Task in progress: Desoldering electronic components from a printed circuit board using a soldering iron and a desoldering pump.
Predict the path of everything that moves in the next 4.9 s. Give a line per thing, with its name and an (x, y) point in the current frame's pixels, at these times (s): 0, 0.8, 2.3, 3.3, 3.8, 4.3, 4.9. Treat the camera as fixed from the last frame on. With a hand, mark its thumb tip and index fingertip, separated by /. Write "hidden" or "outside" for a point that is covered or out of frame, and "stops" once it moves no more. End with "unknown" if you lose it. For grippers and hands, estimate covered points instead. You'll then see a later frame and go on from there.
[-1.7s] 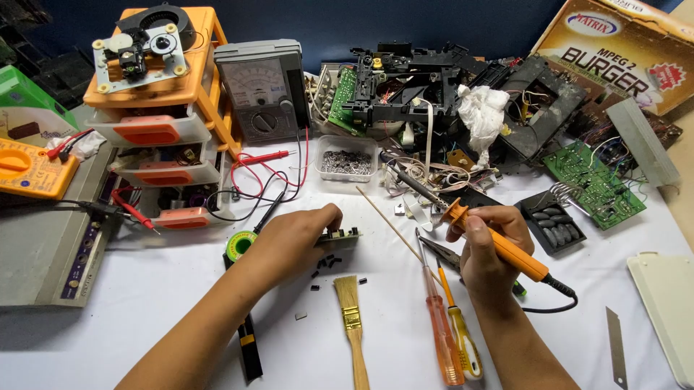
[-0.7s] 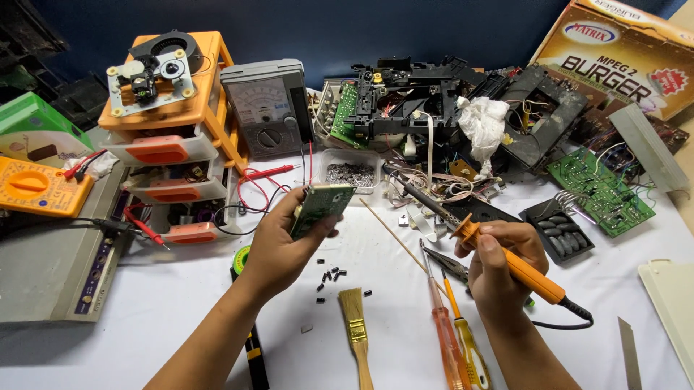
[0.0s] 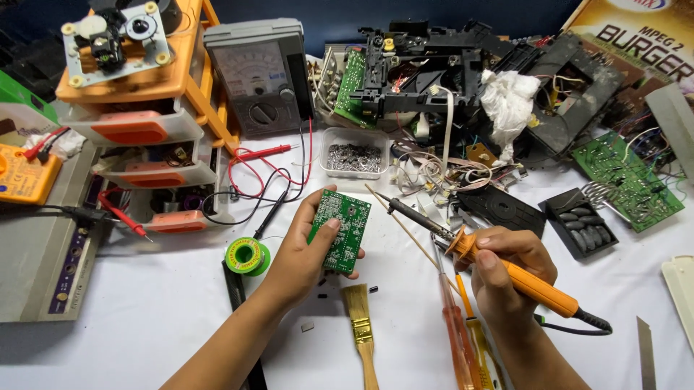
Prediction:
orange-handled soldering iron: (486, 261) (450, 268) (449, 271) (447, 273) (454, 273) (471, 264) (478, 245)
small green circuit board: (338, 231) (336, 245) stops
left hand: (337, 220)/(335, 189) (322, 221)/(342, 208) (323, 223)/(338, 213) (324, 223)/(340, 216) (324, 223)/(340, 217) (321, 224)/(339, 213) (321, 225)/(338, 209)
right hand: (483, 252)/(486, 249) (445, 263)/(446, 258) (439, 265)/(440, 264) (435, 266)/(437, 267) (446, 267)/(447, 266) (467, 258)/(468, 256) (482, 240)/(474, 234)

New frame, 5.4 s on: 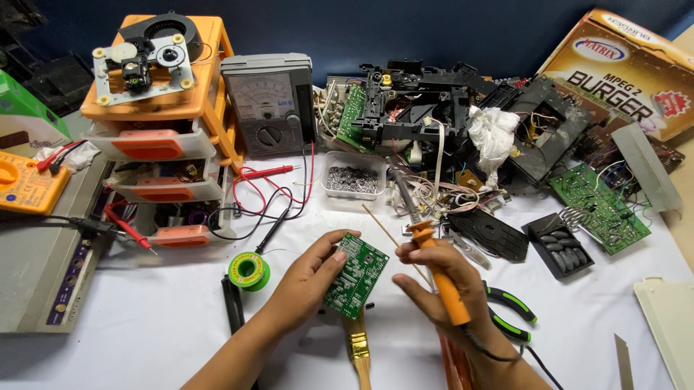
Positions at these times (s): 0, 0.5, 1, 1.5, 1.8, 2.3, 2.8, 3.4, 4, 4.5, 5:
orange-handled soldering iron: (430, 251) (430, 250) (428, 250) (425, 251) (427, 250) (430, 251) (498, 251) (489, 255) (476, 271) (461, 272) (459, 271)
small green circuit board: (355, 276) (366, 278) (368, 284) (368, 290) (369, 289) (363, 284) (346, 268) (330, 261) (336, 271) stops
left hand: (344, 253)/(360, 237) (326, 280)/(362, 236) (369, 285)/(369, 242) (356, 282)/(367, 249) (354, 280)/(372, 253) (358, 285)/(359, 241) (337, 272)/(342, 232) (339, 276)/(333, 225) (345, 279)/(339, 234) stops
right hand: (397, 281)/(411, 256) (403, 274)/(410, 253) (400, 272)/(407, 252) (398, 277)/(406, 256) (399, 276)/(410, 253) (407, 265)/(409, 254) (510, 261)/(498, 241) (505, 256)/(486, 247) (486, 260)/(470, 266) (469, 262)/(454, 269) (465, 259)/(450, 267)

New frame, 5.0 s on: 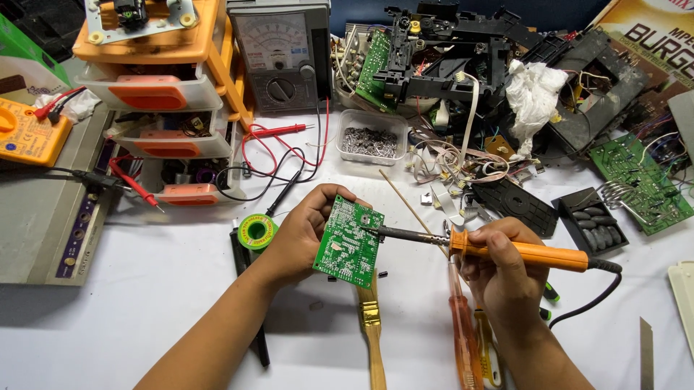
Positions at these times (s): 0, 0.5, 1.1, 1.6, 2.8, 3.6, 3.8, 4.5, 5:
orange-handled soldering iron: (485, 248) (483, 249) (482, 251) (485, 251) (437, 225) (437, 225) (445, 226) (486, 231) (459, 244)
small green circuit board: (348, 242) (348, 241) (347, 241) (349, 242) (369, 260) (371, 245) (370, 243) (344, 223) (344, 223)
left hand: (362, 252)/(354, 202) (362, 254)/(350, 197) (360, 255)/(348, 199) (362, 254)/(352, 200) (382, 260)/(379, 215) (359, 225)/(379, 208) (362, 223)/(377, 206) (330, 197)/(348, 190) (330, 197)/(343, 191)
right hand: (493, 236)/(475, 242) (492, 238)/(474, 246) (491, 239)/(474, 247) (495, 240)/(475, 246) (401, 271)/(424, 227) (395, 259)/(418, 225) (412, 249)/(426, 223) (501, 256)/(473, 226) (466, 239)/(449, 238)

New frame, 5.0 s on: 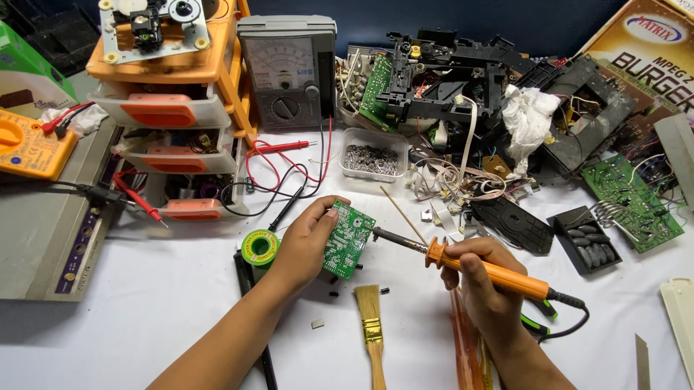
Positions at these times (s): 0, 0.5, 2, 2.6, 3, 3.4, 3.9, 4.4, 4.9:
orange-handled soldering iron: (460, 261) (455, 263) (457, 266) (476, 260) (475, 258) (468, 258) (457, 264) stops
right hand: (467, 257)/(450, 255) (462, 253)/(445, 257) (464, 256)/(447, 261) (487, 250)/(468, 252) (486, 249)/(469, 251) (474, 251)/(460, 253) (461, 256)/(446, 259) stops

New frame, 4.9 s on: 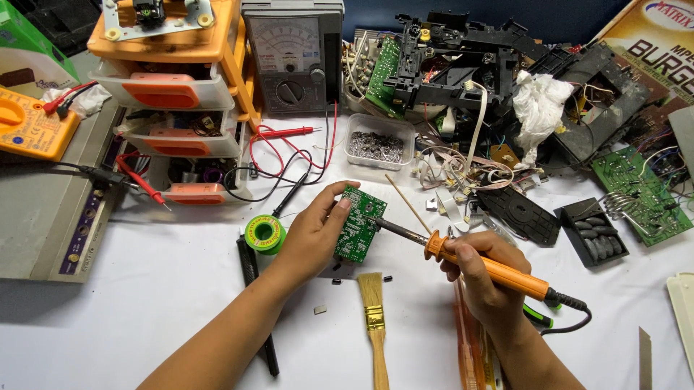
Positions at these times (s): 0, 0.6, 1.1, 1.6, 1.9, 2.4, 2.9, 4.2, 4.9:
orange-handled soldering iron: (459, 256) (459, 261) (459, 262) (476, 256) (508, 245) (522, 245) (521, 237) (461, 245) (461, 238)
small green circuit board: (357, 223) (357, 223) (357, 224) (354, 225) (344, 210) (329, 204) (341, 222) (401, 274) (402, 271)
left hand: (346, 202)/(360, 191) (348, 204)/(361, 187) (346, 202)/(360, 187) (340, 200)/(355, 189) (329, 186)/(339, 167) (328, 188)/(351, 175) (343, 202)/(370, 199) (395, 241)/(411, 235) (391, 239)/(402, 229)
right hand: (464, 247)/(450, 250) (459, 252)/(448, 254) (462, 253)/(448, 252) (486, 249)/(471, 250) (522, 236)/(502, 241) (541, 235)/(519, 237) (537, 261)/(517, 234) (419, 275)/(455, 257) (424, 274)/(456, 245)

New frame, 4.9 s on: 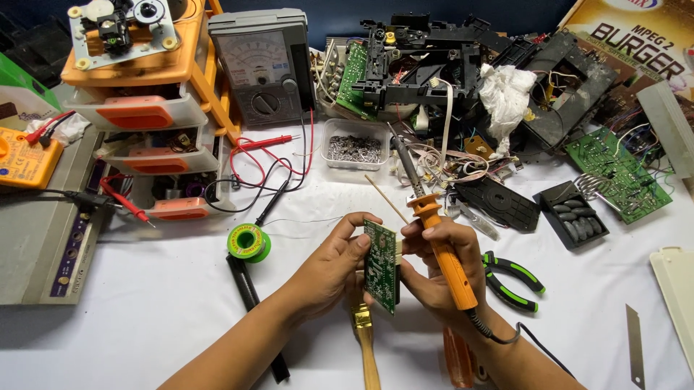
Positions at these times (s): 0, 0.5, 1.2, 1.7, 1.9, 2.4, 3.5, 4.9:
orange-handled soldering iron: (434, 230) (480, 218) (460, 247) (445, 251) (445, 251) (445, 253) (458, 255) (475, 227)
small green circuit board: (381, 266) (350, 227) (342, 227) (344, 229) (344, 229) (344, 228) (343, 223) (332, 224)
left hand: (368, 237)/(380, 226) (332, 210)/(332, 200) (327, 206)/(327, 201) (328, 208)/(330, 201) (329, 208)/(331, 202) (330, 210)/(333, 197) (328, 205)/(327, 197) (320, 207)/(328, 193)
right hand: (402, 268)/(429, 237) (475, 237)/(484, 215) (468, 239)/(452, 247) (449, 245)/(434, 251) (449, 245)/(435, 251) (447, 246)/(433, 253) (468, 252)/(454, 254) (481, 223)/(467, 217)

